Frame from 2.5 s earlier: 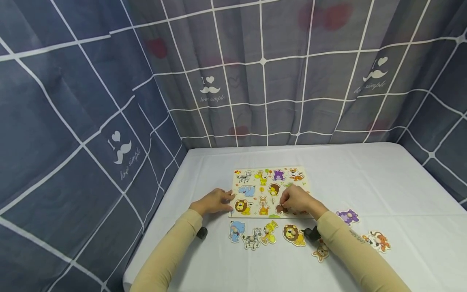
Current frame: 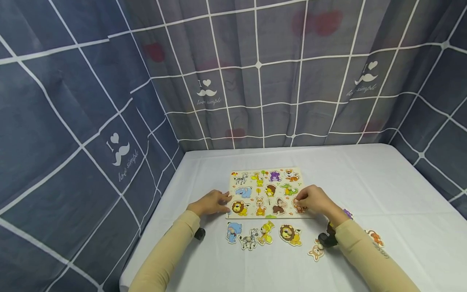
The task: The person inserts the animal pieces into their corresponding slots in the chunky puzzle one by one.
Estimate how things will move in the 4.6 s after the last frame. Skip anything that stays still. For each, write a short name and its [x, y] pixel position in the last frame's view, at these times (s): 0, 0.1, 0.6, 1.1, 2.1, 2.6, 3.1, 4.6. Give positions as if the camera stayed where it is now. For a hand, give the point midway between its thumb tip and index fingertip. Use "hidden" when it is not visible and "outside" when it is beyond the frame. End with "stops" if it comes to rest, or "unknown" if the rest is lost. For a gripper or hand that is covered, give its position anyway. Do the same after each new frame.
purple hippo puzzle piece: [347, 214] [347, 214] [347, 214] [347, 214] [347, 214] [342, 217] [341, 217] [337, 214]
right hand: [297, 205] [299, 205] [307, 205] [316, 208] [340, 209] [343, 214] [346, 216] [342, 213]

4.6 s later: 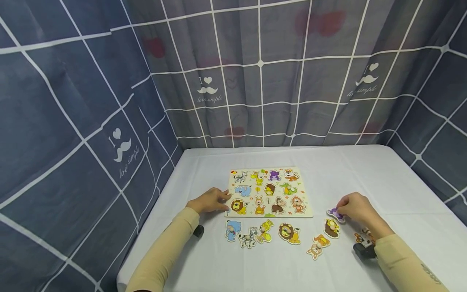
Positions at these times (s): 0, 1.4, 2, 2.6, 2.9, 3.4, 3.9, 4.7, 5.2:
purple hippo puzzle piece: [336, 214] [322, 206] [317, 202] [313, 200] [308, 198] [303, 196] [299, 193] [296, 187] [292, 185]
right hand: [340, 213] [323, 204] [318, 201] [313, 198] [309, 197] [304, 195] [299, 192] [296, 187] [291, 184]

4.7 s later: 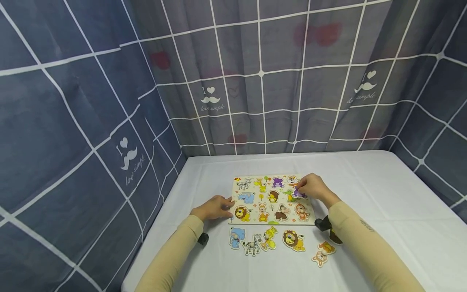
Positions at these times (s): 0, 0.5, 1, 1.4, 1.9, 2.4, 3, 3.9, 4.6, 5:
purple hippo puzzle piece: [299, 193] [295, 191] [293, 188] [287, 187] [283, 185] [278, 184] stops
right hand: [299, 192] [294, 190] [292, 187] [287, 186] [282, 184] [277, 183] stops

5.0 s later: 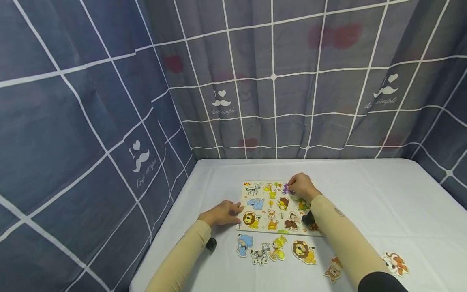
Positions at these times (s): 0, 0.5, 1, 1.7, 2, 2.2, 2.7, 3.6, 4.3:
right hand: [288, 189] [296, 187] [307, 192] [320, 199] [325, 202] [330, 205] [341, 221] [364, 243] [382, 258]

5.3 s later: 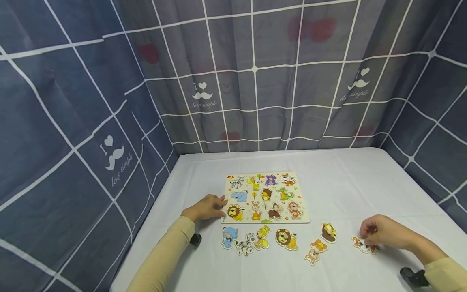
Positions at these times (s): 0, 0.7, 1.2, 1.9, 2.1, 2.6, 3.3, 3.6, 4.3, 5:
orange and white tiger puzzle piece: [364, 244] [364, 245] [364, 245] [358, 238] [355, 236] [352, 234] [348, 232] [344, 228] [336, 222] [331, 215]
right hand: [366, 245] [369, 248] [371, 249] [364, 242] [360, 239] [357, 238] [350, 234] [346, 231] [337, 225] [331, 218]

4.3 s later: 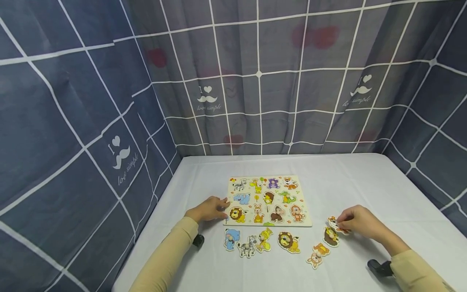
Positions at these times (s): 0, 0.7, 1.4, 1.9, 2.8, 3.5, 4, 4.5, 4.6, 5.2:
orange and white tiger puzzle piece: [338, 225] [333, 218] [328, 210] [325, 207] [320, 202] [316, 199] [309, 197] [308, 195] [306, 194] [302, 191]
right hand: [339, 229] [333, 222] [327, 213] [324, 210] [319, 206] [313, 202] [307, 199] [307, 197] [306, 196] [301, 193]

